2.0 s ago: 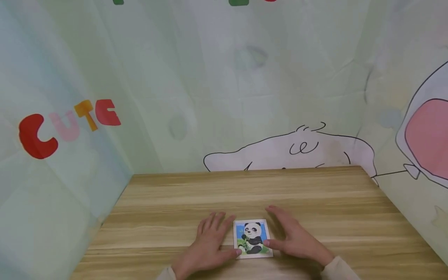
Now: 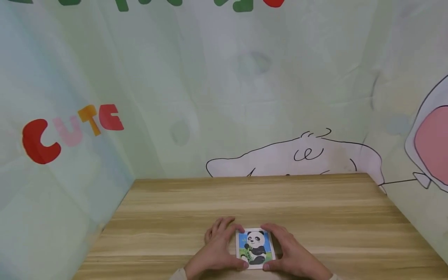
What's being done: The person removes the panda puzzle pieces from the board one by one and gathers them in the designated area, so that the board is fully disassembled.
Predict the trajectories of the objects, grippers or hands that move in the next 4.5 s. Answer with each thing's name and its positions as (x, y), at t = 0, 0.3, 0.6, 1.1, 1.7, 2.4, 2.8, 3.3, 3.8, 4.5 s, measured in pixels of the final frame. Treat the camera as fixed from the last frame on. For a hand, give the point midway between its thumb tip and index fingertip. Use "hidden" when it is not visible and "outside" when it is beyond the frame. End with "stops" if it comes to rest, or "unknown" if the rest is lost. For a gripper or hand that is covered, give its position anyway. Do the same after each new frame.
left hand: (238, 246) (238, 246) (238, 245) (238, 245) (234, 229) (233, 228) (232, 227) (237, 229) stops
right hand: (251, 243) (246, 244) (244, 243) (244, 245) (242, 249) (242, 250) (243, 244) (240, 242) stops

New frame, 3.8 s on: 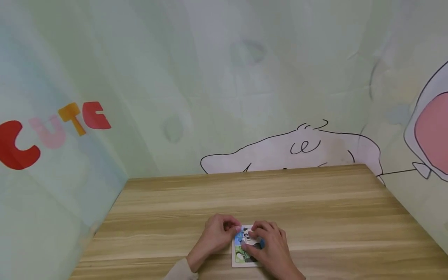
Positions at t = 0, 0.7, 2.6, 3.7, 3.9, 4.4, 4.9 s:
blue sky corner puzzle piece: (239, 233) (239, 233) (229, 223) (264, 229) (275, 229) (285, 231) (284, 232)
left hand: (233, 226) (234, 228) (226, 219) (256, 222) (266, 222) (276, 223) (250, 219)
right hand: (237, 239) (236, 238) (236, 237) (279, 212) (288, 205) (294, 201) (279, 209)

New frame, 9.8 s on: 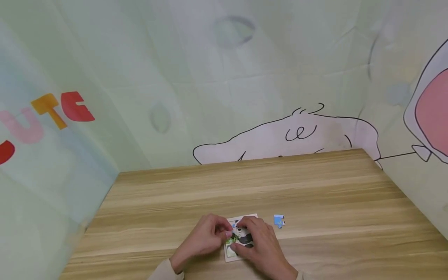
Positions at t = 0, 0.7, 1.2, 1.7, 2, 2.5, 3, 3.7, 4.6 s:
bamboo and paw puzzle piece: (232, 238) (232, 237) (232, 236) (232, 236) (232, 236) (232, 225) (237, 221) (273, 212) hidden
left hand: (223, 233) (225, 234) (225, 233) (225, 232) (225, 233) (224, 221) (231, 214) (264, 208) unknown
right hand: (226, 234) (227, 234) (226, 234) (225, 234) (226, 235) (227, 235) (228, 235) (234, 238) unknown

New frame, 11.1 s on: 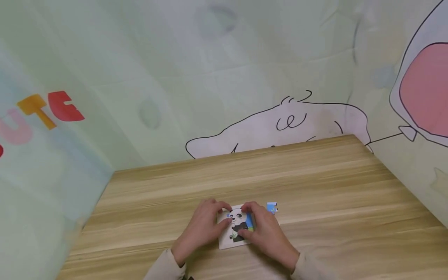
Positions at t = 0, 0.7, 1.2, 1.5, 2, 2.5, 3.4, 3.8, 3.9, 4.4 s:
white panda head puzzle piece: (235, 214) (236, 214) (236, 214) (235, 213) (235, 213) (237, 214) (235, 203) (260, 198) (266, 198) (281, 207)
left hand: (222, 214) (223, 215) (221, 213) (221, 212) (223, 209) (226, 210) (225, 198) (248, 194) (254, 194) (275, 200)
right hand: (231, 219) (231, 219) (232, 219) (232, 219) (231, 219) (231, 219) (230, 217) (227, 223) (229, 222) (274, 193)

